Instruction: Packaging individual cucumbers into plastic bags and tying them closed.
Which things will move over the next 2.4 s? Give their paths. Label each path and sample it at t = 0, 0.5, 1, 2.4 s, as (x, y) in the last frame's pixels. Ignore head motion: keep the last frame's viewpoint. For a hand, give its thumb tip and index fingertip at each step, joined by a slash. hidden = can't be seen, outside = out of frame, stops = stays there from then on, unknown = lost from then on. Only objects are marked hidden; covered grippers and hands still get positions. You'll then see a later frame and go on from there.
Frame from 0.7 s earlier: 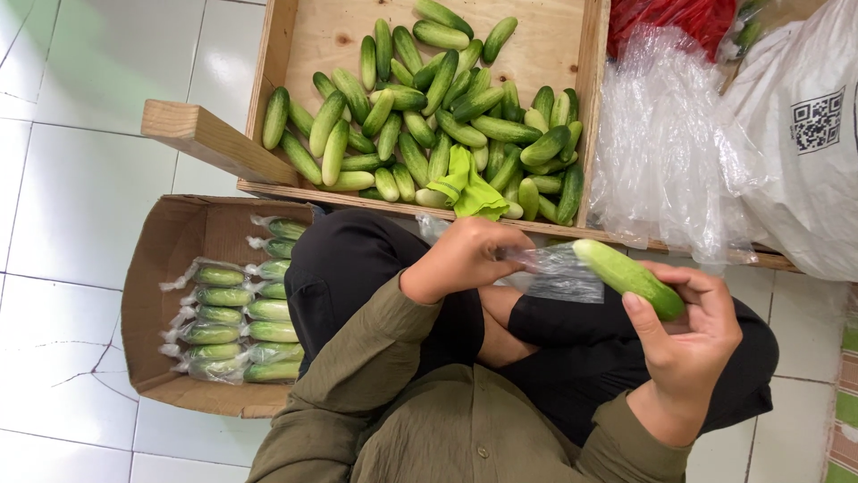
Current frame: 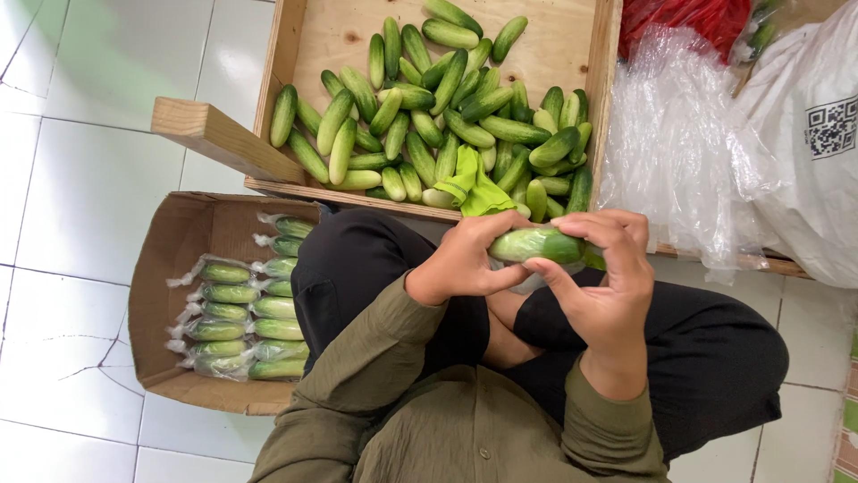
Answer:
green cucumber: (539, 246) (511, 235) (490, 232) (469, 217)
clear plastic bag: (534, 248) (526, 247) (508, 239) (452, 143)
left hand: (537, 267)/(541, 230) (533, 252)/(528, 225) (524, 249)/(529, 216) (492, 200)/(486, 192)
right hand: (525, 258)/(562, 228) (548, 235)/(552, 230) (528, 235)/(534, 239) (492, 238)/(498, 235)

